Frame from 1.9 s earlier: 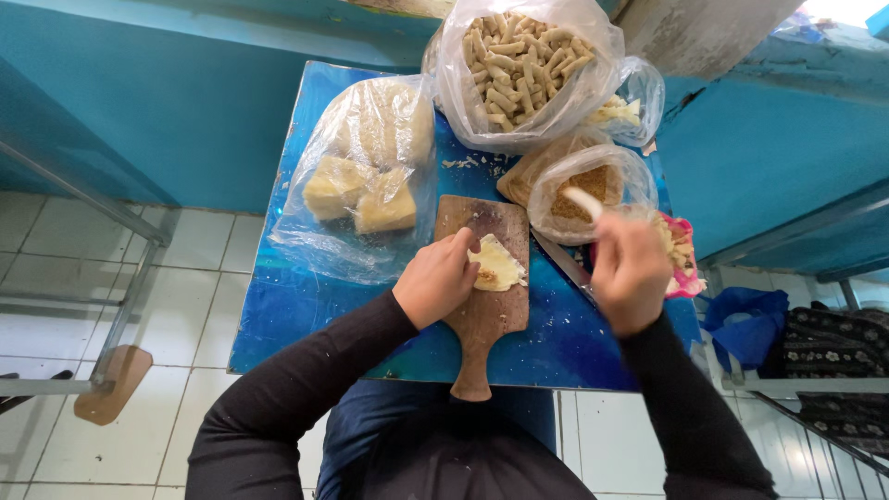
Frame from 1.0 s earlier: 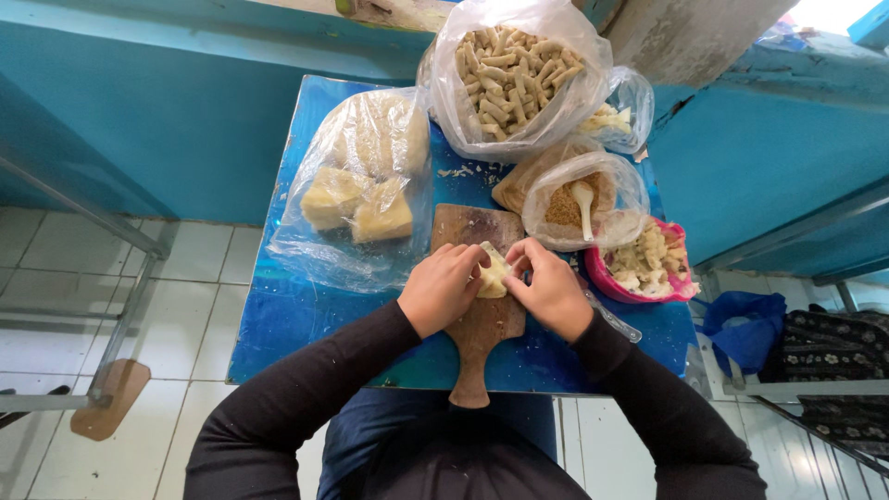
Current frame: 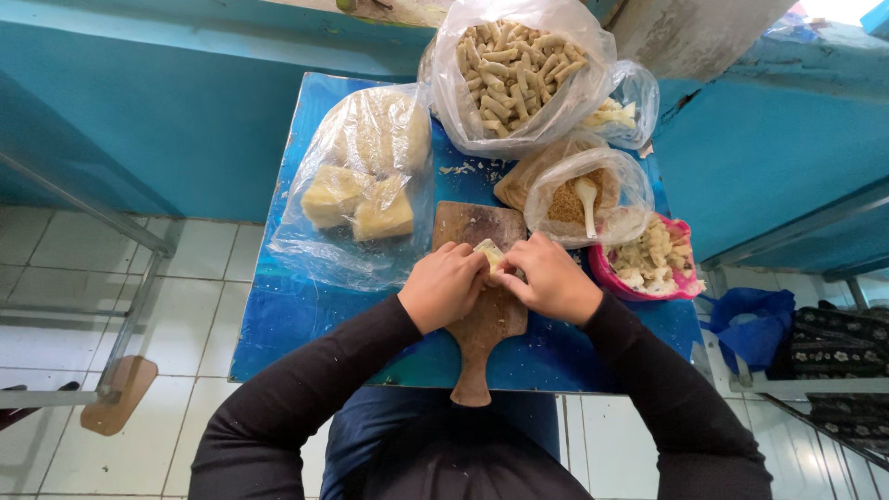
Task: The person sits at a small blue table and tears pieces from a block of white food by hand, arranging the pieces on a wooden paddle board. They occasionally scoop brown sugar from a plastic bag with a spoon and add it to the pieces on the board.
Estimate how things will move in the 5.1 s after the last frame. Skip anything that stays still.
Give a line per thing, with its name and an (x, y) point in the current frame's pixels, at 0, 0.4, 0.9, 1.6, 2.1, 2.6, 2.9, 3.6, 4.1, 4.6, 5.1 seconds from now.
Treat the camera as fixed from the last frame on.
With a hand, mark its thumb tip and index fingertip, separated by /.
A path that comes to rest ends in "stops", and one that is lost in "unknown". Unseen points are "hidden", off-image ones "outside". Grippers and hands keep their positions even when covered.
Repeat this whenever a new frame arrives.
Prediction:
white plastic spoon: (588, 201) (588, 201) (588, 201) (588, 201) (588, 201) (588, 201) (588, 201) (588, 201) (515, 254) (530, 240) (536, 238)
thin pale pastry sheet: (490, 260) (477, 265) (502, 268) (498, 272) (482, 272) (468, 269) (468, 261) (477, 260) hidden hidden hidden
left hand: (479, 279)/(476, 275) (468, 273)/(470, 270) (491, 275)/(490, 272) (485, 281)/(491, 280) (471, 281)/(475, 276) (463, 285)/(467, 265) (461, 285)/(464, 264) (466, 277)/(456, 260) (454, 288)/(443, 284) stops
right hand: (502, 276)/(504, 272) (484, 275)/(483, 265) (509, 279)/(511, 277) (506, 278)/(504, 275) (489, 277)/(485, 271) (473, 279)/(469, 268) (472, 265)/(470, 260) (485, 261)/(484, 255) (515, 276)/(522, 257) (533, 234)/(534, 227) (560, 222)/(554, 224)

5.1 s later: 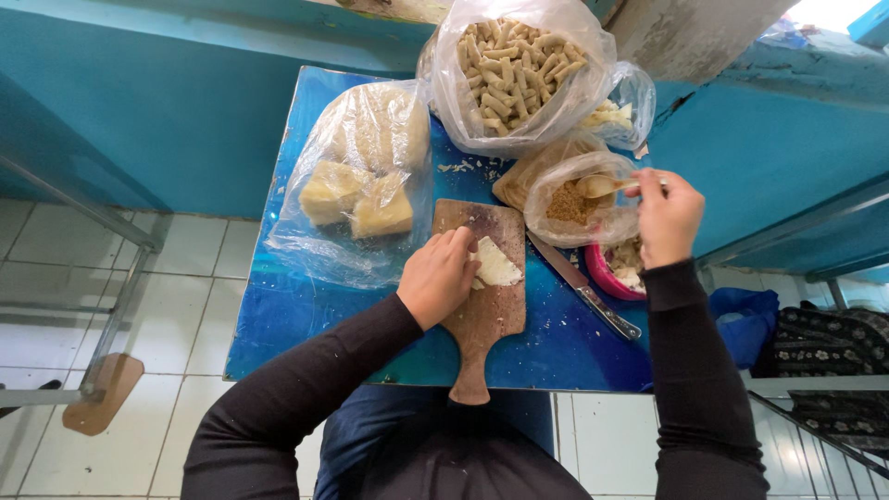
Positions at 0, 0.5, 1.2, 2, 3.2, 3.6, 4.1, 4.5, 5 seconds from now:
white plastic spoon: (611, 185) (536, 248) (520, 258) (607, 214) stops
left hand: (474, 263)/(469, 248) (473, 260)/(472, 243) (480, 261)/(475, 241) (485, 263)/(484, 245) (491, 266)/(499, 246) (491, 263)/(494, 260) (482, 268)/(491, 262) (487, 284)/(495, 269) (497, 270)/(493, 257)
right hand: (643, 162)/(631, 168) (571, 239)/(559, 238) (547, 257)/(542, 253) (541, 268)/(543, 262) (513, 257)/(512, 226) (509, 264)/(516, 240) (514, 274)/(506, 265) (513, 266)/(515, 266) (512, 267)/(520, 266)

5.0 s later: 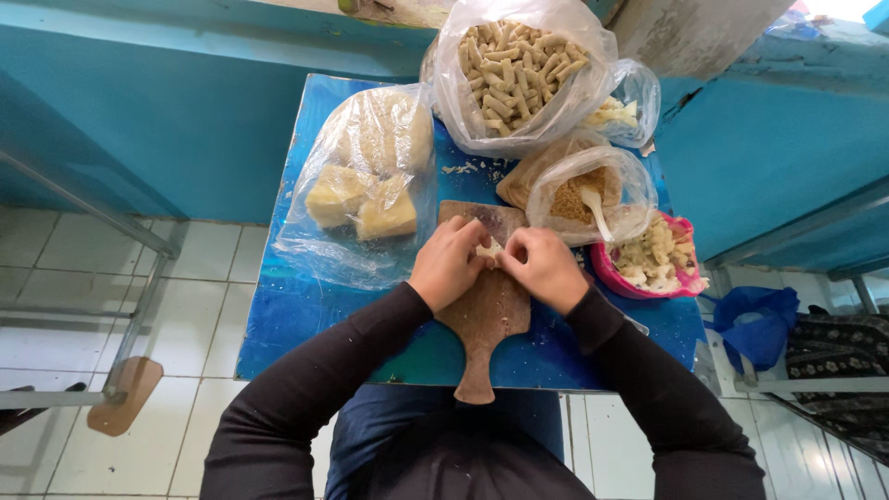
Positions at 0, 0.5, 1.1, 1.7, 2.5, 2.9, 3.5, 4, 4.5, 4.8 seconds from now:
thin pale pastry sheet: (490, 251) (500, 248) (501, 248) (493, 244) (490, 229) (492, 227) hidden hidden hidden hidden
clear plastic bag of pastry blocks: (363, 186) (363, 186) (363, 186) (363, 186) (363, 186) (363, 186) (363, 186) (363, 186) (374, 172) (377, 163)
left hand: (486, 258)/(481, 245) (490, 260)/(493, 254) (495, 257)/(500, 252) (487, 249)/(485, 240) (477, 230)/(487, 210) (479, 238)/(485, 223) (540, 91)/(508, 12) (400, 274)/(386, 238) (345, 244)/(336, 202) (369, 218)/(366, 205)
right hand: (502, 256)/(510, 255) (509, 260)/(506, 255) (515, 260)/(508, 253) (504, 246)/(503, 241) (510, 238)/(494, 220) (516, 215)/(515, 194) (519, 200)/(525, 182) (512, 213)/(517, 194) (528, 215)/(532, 200) (527, 215)/(532, 199)

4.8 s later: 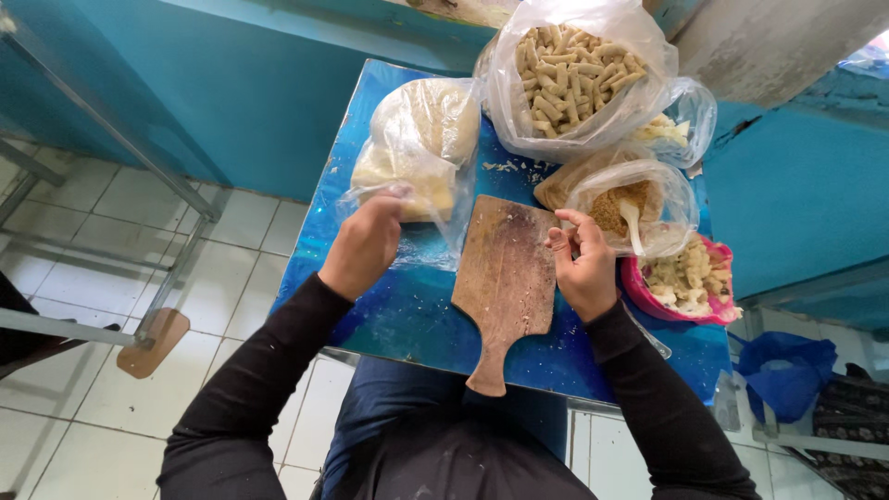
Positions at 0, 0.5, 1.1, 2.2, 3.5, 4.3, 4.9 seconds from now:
small stack of pastry sheets: hidden hidden hidden (462, 171) (501, 215) (478, 171) (486, 180)
left hand: (400, 215)/(399, 204) (415, 209)/(408, 201) (400, 179)/(397, 176) (458, 166)/(454, 159) (497, 188)/(522, 192) (454, 159)/(475, 141) (464, 166)/(485, 151)
right hand: (552, 229)/(559, 214) (549, 230)/(556, 213) (543, 231)/(551, 213) (475, 220)/(470, 216) (515, 207)/(519, 198) (506, 223)/(508, 198) (515, 238)/(511, 231)

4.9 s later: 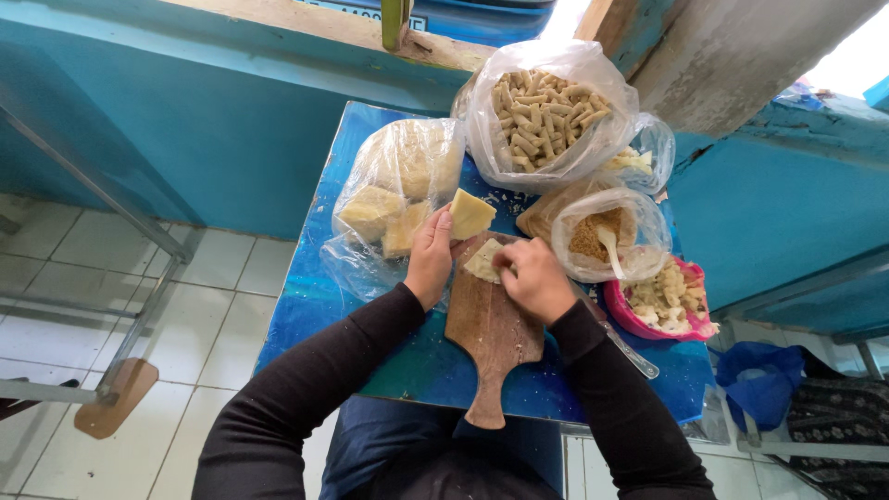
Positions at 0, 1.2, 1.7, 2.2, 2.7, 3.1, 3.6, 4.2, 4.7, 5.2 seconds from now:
small stack of pastry sheets: (469, 214) (489, 235) (477, 223) (479, 222) (484, 227) (484, 228) (484, 227) (489, 230) (506, 250) (506, 251)
thin pale pastry sheet: (483, 261) (496, 278) hidden hidden hidden hidden hidden hidden hidden hidden
thin pale pastry sheet: hidden hidden (502, 265) (495, 262) (493, 270) (492, 271) (495, 267) (498, 271) (508, 289) (508, 289)
left hand: (448, 201)/(468, 186) (493, 235)/(504, 212) (467, 219)/(478, 193) (468, 219)/(478, 190) (475, 222)/(483, 194) (476, 222)/(484, 193) (476, 221)/(483, 192) (481, 225)/(490, 196) (497, 230)/(520, 227) (511, 260)/(521, 226)
right hand: (499, 269)/(496, 263) (498, 247)/(497, 243) (538, 237)/(538, 236) (498, 284)/(498, 277) (507, 262)/(502, 257) (503, 260)/(502, 255) (505, 284)/(510, 272) (505, 294)/(508, 287) (515, 266)/(515, 260) (515, 270)/(510, 264)

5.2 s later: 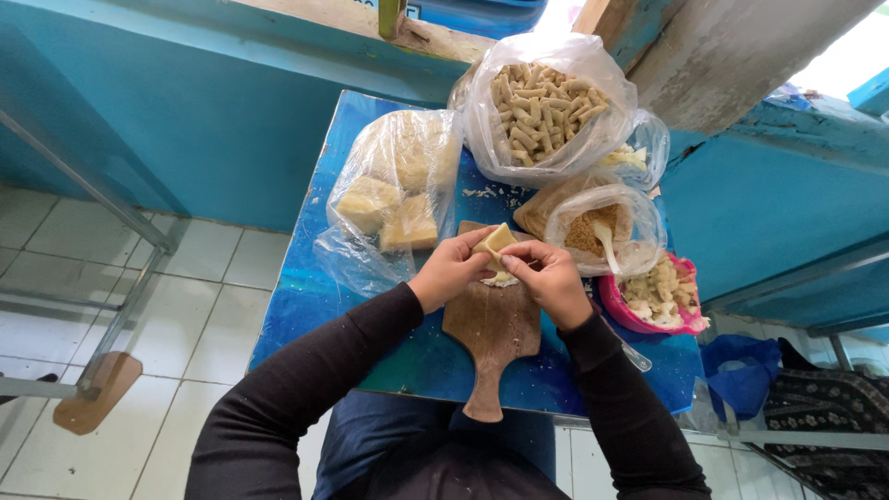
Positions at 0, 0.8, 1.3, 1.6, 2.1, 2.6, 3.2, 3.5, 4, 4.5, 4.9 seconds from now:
small stack of pastry sheets: (496, 242) (477, 216) (485, 225) (499, 255) (498, 251) (477, 227) (482, 233) (507, 260) (498, 260) (483, 236) (469, 257)
thin pale pastry sheet: hidden (499, 259) (495, 267) (498, 287) (498, 287) hidden hidden hidden hidden hidden hidden
thin pale pastry sheet: hidden hidden hidden hidden (538, 246) (492, 270) (494, 274) (497, 297) (497, 297) hidden hidden
thin pale pastry sheet: hidden hidden hidden hidden hidden hidden hidden hidden (537, 250) (495, 281) (496, 285)
left hand: (502, 251)/(511, 217) (471, 216)/(481, 185) (483, 223)/(492, 193) (512, 255)/(523, 232) (499, 235)/(513, 225) (474, 210)/(485, 194) (481, 215)/(492, 199) (497, 234)/(523, 237) (495, 254)/(516, 229) (478, 231)/(490, 204) (463, 279)/(467, 233)
right hand: (506, 261)/(500, 255) (527, 263)/(529, 257) (489, 300)/(494, 283) (505, 277)/(516, 257) (567, 242)/(545, 237) (505, 289)/(504, 276) (483, 307)/(491, 290) (503, 282)/(513, 267) (558, 251)/(549, 245) (501, 305)/(501, 296) (485, 318)/(489, 301)

